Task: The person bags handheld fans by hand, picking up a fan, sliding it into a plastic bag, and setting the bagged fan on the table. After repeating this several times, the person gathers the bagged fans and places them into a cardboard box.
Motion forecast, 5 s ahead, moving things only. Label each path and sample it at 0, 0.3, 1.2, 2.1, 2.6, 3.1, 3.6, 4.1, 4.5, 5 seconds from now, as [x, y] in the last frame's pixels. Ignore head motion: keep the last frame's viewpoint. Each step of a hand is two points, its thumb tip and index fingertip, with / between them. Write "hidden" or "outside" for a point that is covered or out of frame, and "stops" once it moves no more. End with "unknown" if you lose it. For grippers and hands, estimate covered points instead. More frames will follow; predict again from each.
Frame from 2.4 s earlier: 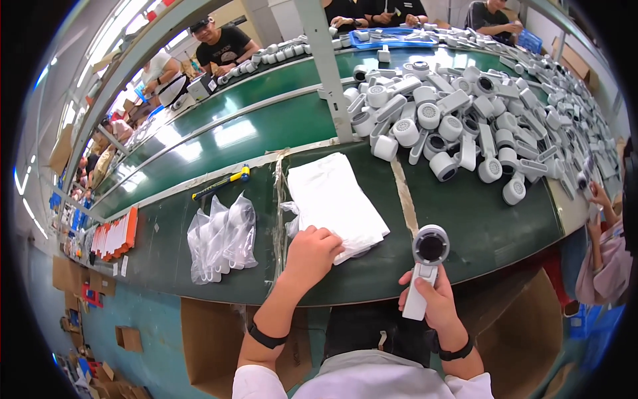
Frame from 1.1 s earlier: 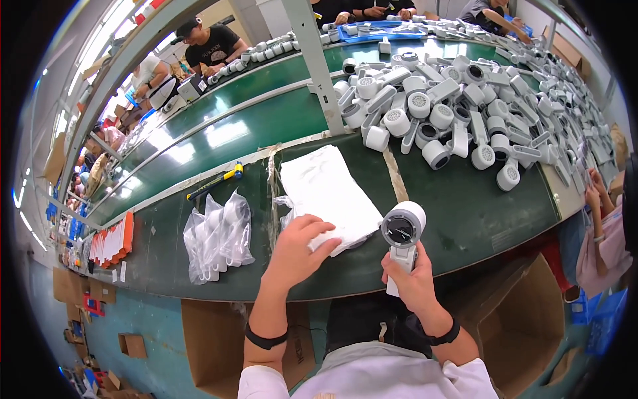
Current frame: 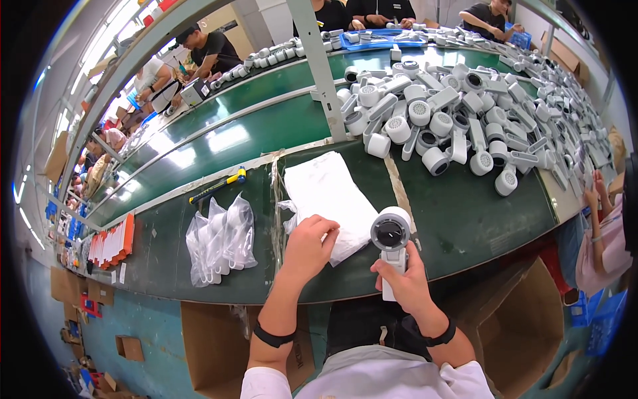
white handheld fan: [393, 245] [392, 250] [394, 253] [389, 215] [418, 214] [393, 273] [410, 226] [434, 253] [395, 260] [392, 227]
clear plastic bag: [330, 205] [332, 205] [332, 206] [331, 206] [336, 204] [338, 208] [339, 207] [340, 213] [335, 211] [387, 223]
left hand: [334, 228]/[335, 222] [330, 220]/[332, 216] [328, 220]/[330, 216] [352, 235]/[354, 231] [352, 236]/[352, 233] [361, 232]/[361, 228] [342, 225]/[348, 223] [365, 226]/[367, 225] [368, 235]/[375, 231] [394, 278]/[398, 271]
right hand: [378, 262]/[386, 244] [382, 267]/[389, 247] [384, 270]/[389, 250] [364, 236]/[385, 219] [390, 231]/[407, 222] [391, 288]/[395, 247] [385, 241]/[394, 235] [418, 274]/[426, 243] [399, 277]/[399, 236] [386, 243]/[406, 208]

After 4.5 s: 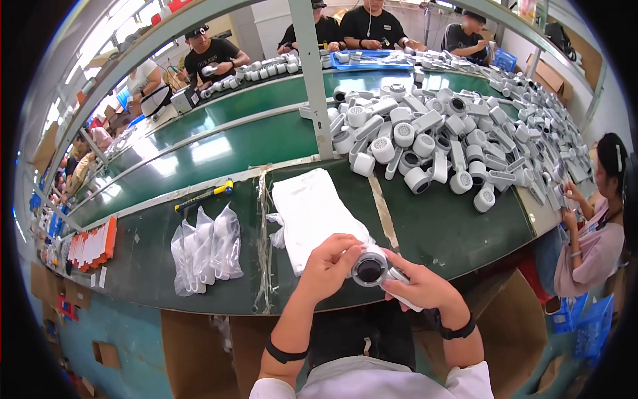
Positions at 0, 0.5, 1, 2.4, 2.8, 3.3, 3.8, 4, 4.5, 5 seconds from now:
white handheld fan: [382, 272] [378, 241] [337, 238] [245, 243] stops
clear plastic bag: [325, 224] [374, 237] [337, 238] [245, 244] stops
left hand: [357, 248]/[363, 244] [381, 289]/[385, 282] [326, 265]/[334, 250] [237, 270]/[230, 263] [218, 292]/[211, 285] [245, 267]/[223, 253] [233, 276]/[201, 254] [234, 273]/[205, 249] [237, 273]/[215, 255] [237, 269]/[216, 252]
right hand: [386, 288]/[385, 250] [372, 257]/[391, 223] [356, 256]/[357, 239] [345, 293]/[346, 288] stops

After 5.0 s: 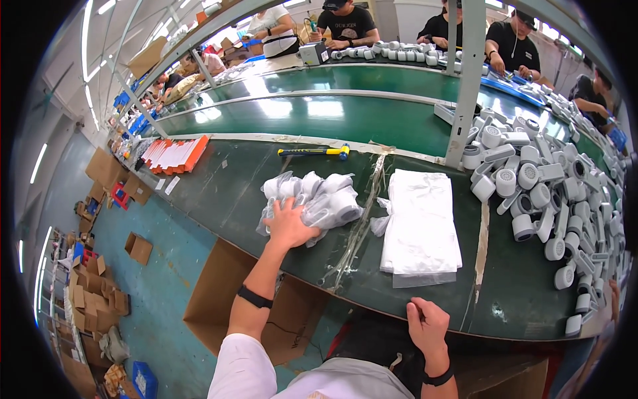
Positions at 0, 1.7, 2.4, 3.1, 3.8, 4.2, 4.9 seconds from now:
white handheld fan: [337, 211] [247, 251] hidden hidden hidden hidden hidden
clear plastic bag: [337, 212] [249, 251] hidden hidden hidden hidden hidden
bunch of bagged fans: [308, 204] [219, 241] hidden hidden hidden hidden hidden
white handheld fan: hidden hidden hidden hidden [555, 213] [555, 260] [477, 248]
left hand: [317, 234]/[303, 210] [239, 274]/[219, 256] [275, 313]/[262, 309] [237, 292]/[229, 291] [404, 280]/[408, 266] [413, 263]/[414, 255] [404, 235]/[412, 230]
right hand: [411, 304]/[414, 301] [426, 302]/[429, 298] [415, 301]/[420, 302] [408, 302]/[413, 303] [556, 219]/[556, 224] [544, 303]/[530, 273] [438, 264]/[449, 261]

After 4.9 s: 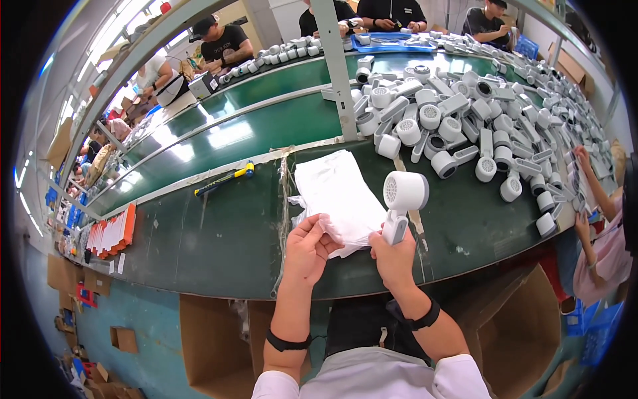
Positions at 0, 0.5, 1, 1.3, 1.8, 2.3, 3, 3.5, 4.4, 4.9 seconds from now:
white handheld fan: [402, 202] [429, 238] [374, 272] [374, 254] [368, 243] [348, 240] [371, 221] [323, 232] [223, 224] [216, 239]
clear plastic bag: [339, 203] [345, 207] [348, 209] [343, 204] [351, 218] [335, 229] [367, 223] [317, 228] [231, 227] [216, 240]
left hand: [324, 221]/[330, 214] [344, 225]/[347, 217] [351, 234]/[357, 230] [345, 242]/[354, 231] [348, 248]/[352, 236] [348, 253]/[360, 245] [348, 276]/[347, 268] [315, 257]/[320, 236] [240, 254]/[229, 244] [219, 263]/[200, 259]
right hand: [371, 233]/[380, 226] [406, 265]/[408, 252] [395, 290]/[398, 236] [385, 274]/[386, 243] [369, 263]/[383, 231] [359, 268]/[381, 220] [386, 227]/[377, 227] [360, 241]/[359, 233] [340, 290]/[338, 284] [349, 284]/[349, 280]

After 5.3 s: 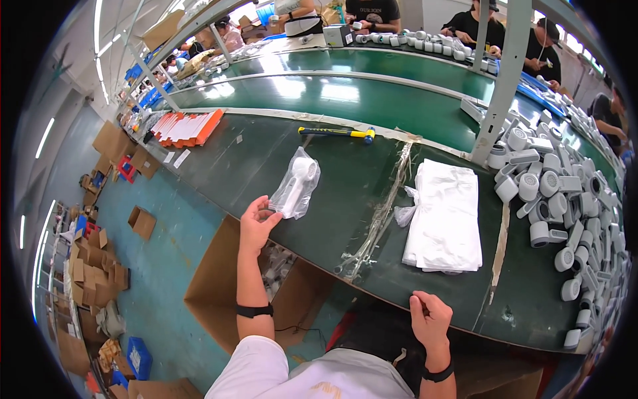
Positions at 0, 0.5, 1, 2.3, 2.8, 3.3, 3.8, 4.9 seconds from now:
white handheld fan: [547, 234] [547, 234] [547, 234] [547, 234] [547, 234] [547, 234] [545, 238] [451, 303]
left hand: [279, 214]/[267, 197] [267, 211]/[265, 203] [266, 218]/[255, 198] [265, 221]/[260, 205] [270, 217]/[274, 208] [246, 209]/[245, 196] [409, 268]/[418, 252] [450, 239]/[450, 234]
right hand: [413, 297]/[415, 294] [413, 297]/[416, 294] [413, 297]/[416, 294] [413, 297]/[415, 294] [411, 297]/[413, 295] [406, 299]/[409, 296] [552, 253]/[561, 233] [452, 318]/[463, 293]

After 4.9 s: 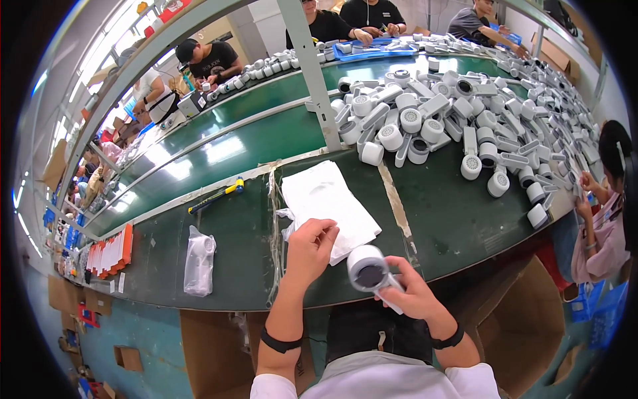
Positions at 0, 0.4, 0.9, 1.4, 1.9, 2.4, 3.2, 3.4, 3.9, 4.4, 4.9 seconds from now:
white handheld fan: [374, 276] [348, 264] [358, 242] [384, 213] [404, 210] [379, 266] [364, 245] [366, 232] [339, 237] [278, 224] [204, 265]
clear plastic bag: [329, 211] [330, 211] [331, 213] [329, 211] [335, 214] [332, 213] [358, 240] [364, 229] [337, 239] [276, 224] [202, 264]
left hand: [335, 229]/[333, 225] [329, 229]/[329, 225] [317, 222]/[317, 222] [347, 230]/[346, 229] [347, 235]/[346, 233] [348, 242]/[350, 240] [363, 262]/[362, 258] [372, 275]/[374, 272] [340, 255]/[345, 238] [281, 253]/[281, 245] [209, 282]/[197, 280]
right hand: [383, 288]/[380, 262] [363, 277]/[369, 227] [368, 261]/[365, 232] [357, 247]/[378, 219] [393, 240]/[412, 215] [387, 276]/[392, 234] [369, 256]/[386, 225] [367, 245]/[380, 217] [351, 246]/[354, 233] [351, 281]/[353, 272] [461, 214]/[468, 204]

